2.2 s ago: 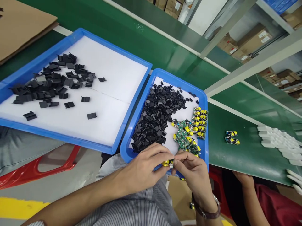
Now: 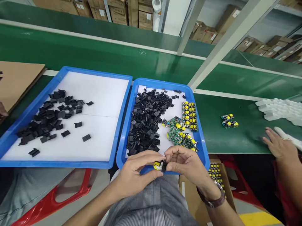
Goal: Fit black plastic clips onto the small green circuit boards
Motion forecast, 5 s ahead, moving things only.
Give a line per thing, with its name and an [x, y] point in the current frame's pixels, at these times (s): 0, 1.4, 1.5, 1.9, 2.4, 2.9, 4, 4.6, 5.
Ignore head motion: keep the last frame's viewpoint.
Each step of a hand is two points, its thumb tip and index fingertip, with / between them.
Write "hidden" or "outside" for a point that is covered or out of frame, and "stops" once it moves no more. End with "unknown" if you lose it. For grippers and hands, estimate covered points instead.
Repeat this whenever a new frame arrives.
green circuit board with yellow component: [159, 166] [223, 122] [223, 121] [228, 122] stops
green circuit board with yellow component: hidden hidden hidden hidden [144, 145] [148, 153] [156, 146] [159, 153] [159, 157]
black plastic clip: hidden hidden hidden hidden hidden [158, 149] [171, 154] [166, 152] [165, 156]
left hand: [161, 173]/[168, 159] [158, 146]/[164, 139] [160, 138]/[164, 128] [165, 124]/[171, 122] [144, 146]/[150, 137] [154, 152]/[158, 153] [155, 148]/[159, 144] [156, 154]/[159, 148] [161, 164]/[162, 153]
right hand: [166, 170]/[166, 156] [226, 116]/[225, 118] [225, 114]/[225, 115] [204, 126]/[201, 121] [158, 145]/[158, 146] [163, 149]/[156, 148] [174, 155]/[174, 154] [169, 153]/[168, 151] [165, 157]/[166, 155]

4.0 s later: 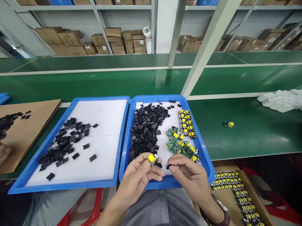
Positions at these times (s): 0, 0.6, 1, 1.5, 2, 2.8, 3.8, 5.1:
green circuit board with yellow component: [153, 159] [157, 165] [158, 170] [159, 168] [159, 169] [159, 167] [158, 171] [227, 127]
black plastic clip: [168, 166] [163, 164] [162, 169] [163, 168] [164, 168] [163, 167] [162, 170] hidden
left hand: [152, 162]/[156, 157] [154, 167]/[156, 161] [161, 178]/[159, 165] [161, 176]/[160, 165] [162, 177]/[161, 165] [160, 174]/[162, 161] [159, 174]/[162, 165] [159, 147]/[165, 138]
right hand: [172, 167]/[170, 165] [167, 165]/[164, 163] [164, 169]/[163, 168] [164, 171]/[163, 171] [165, 171]/[164, 171] [165, 174]/[163, 165] [164, 180]/[159, 176] [177, 160]/[174, 157]

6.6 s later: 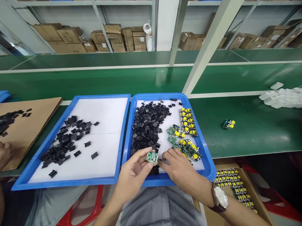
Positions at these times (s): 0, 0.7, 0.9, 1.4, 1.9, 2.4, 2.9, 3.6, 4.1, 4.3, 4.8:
green circuit board with yellow component: [152, 158] [158, 160] [160, 163] [161, 166] [161, 166] [157, 164] [153, 166] [151, 167] [160, 174] stops
black plastic clip: hidden [166, 164] [163, 163] [164, 166] [165, 166] [162, 164] [159, 164] [157, 164] [167, 173] stops
left hand: [153, 163]/[153, 149] [158, 167]/[157, 155] [160, 171]/[162, 161] [159, 172]/[165, 162] [159, 172]/[165, 161] [158, 171]/[160, 158] [156, 170]/[157, 160] [154, 170]/[154, 159] [162, 179]/[168, 166] stops
right hand: [164, 163]/[156, 160] [168, 166]/[164, 160] [165, 166]/[162, 163] [166, 168]/[163, 172] [168, 167]/[163, 167] [164, 165]/[161, 160] [162, 172]/[158, 164] [162, 172]/[156, 167] [169, 173]/[169, 171] [168, 174]/[169, 172] [166, 174]/[169, 178]

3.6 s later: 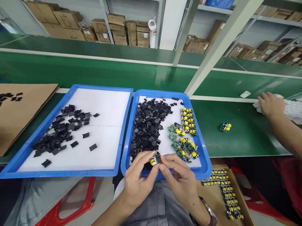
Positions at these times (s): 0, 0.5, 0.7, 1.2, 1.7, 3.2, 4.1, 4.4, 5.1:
green circuit board with yellow component: [155, 159] [164, 168] [163, 168] [163, 169] [162, 167] [223, 127] [225, 129] stops
green circuit board with yellow component: hidden hidden hidden hidden hidden hidden [156, 144] [144, 153] [152, 156]
black plastic clip: [159, 158] [168, 167] [167, 167] [167, 168] [166, 166] hidden hidden hidden hidden
black plastic clip: hidden hidden hidden hidden hidden hidden hidden [156, 154] [165, 156]
left hand: [154, 164]/[156, 153] [162, 172]/[170, 160] [162, 173]/[168, 160] [162, 174]/[168, 160] [162, 173]/[167, 159] [174, 159]/[180, 151] [155, 151]/[155, 140] [146, 160]/[144, 147] [152, 162]/[153, 150]
right hand: [163, 166]/[158, 160] [170, 167]/[169, 165] [169, 168]/[170, 166] [168, 168]/[169, 172] [166, 167]/[170, 173] [223, 126]/[225, 125] [164, 161]/[161, 160] [159, 159]/[156, 156] [167, 159]/[161, 155]

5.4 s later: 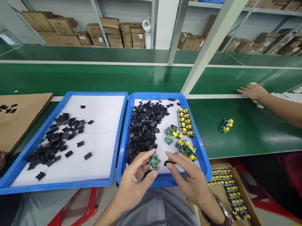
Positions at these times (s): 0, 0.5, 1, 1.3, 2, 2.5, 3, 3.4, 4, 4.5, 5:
green circuit board with yellow component: [154, 163] [162, 163] [162, 165] [160, 165] [161, 163] [160, 166] [162, 171] [162, 176] [163, 176] [163, 175] [163, 178]
black plastic clip: [167, 163] [167, 162] [165, 166] [164, 166] [164, 163] [164, 166] [167, 170] [167, 174] [169, 174] [168, 172] [168, 176]
left hand: [156, 172]/[155, 152] [162, 173]/[163, 157] [164, 173]/[166, 160] [162, 173]/[165, 159] [161, 170]/[164, 157] [160, 172]/[164, 159] [165, 177]/[166, 162] [163, 178]/[169, 170] [162, 178]/[170, 169] [162, 177]/[168, 168] [162, 179]/[168, 171]
right hand: [171, 166]/[164, 155] [171, 167]/[166, 163] [168, 166]/[166, 169] [168, 166]/[166, 171] [167, 163]/[162, 163] [166, 165]/[162, 170] [167, 169]/[167, 168] [168, 172]/[167, 173] [170, 172]/[170, 170] [168, 171]/[168, 171] [167, 172]/[167, 174]

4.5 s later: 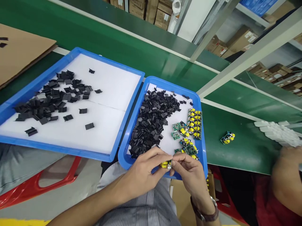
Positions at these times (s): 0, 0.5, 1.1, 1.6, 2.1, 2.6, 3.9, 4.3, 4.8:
black plastic clip: [172, 164] [172, 167] [172, 164] [173, 166] [173, 167] [174, 164] [172, 172] [170, 171] [168, 169]
left hand: [165, 167]/[176, 160] [165, 169]/[177, 163] [166, 168]/[174, 159] [167, 169]/[177, 162] [166, 169]/[176, 163] [167, 167]/[175, 160] [168, 178]/[179, 165] [167, 179]/[177, 163] [166, 179]/[175, 165]
right hand: [172, 162]/[172, 162] [171, 164]/[171, 165] [172, 172]/[173, 164] [175, 167]/[175, 164] [172, 165]/[173, 166] [174, 165]/[173, 161] [175, 177]/[176, 155] [173, 179]/[171, 159] [170, 176]/[171, 159]

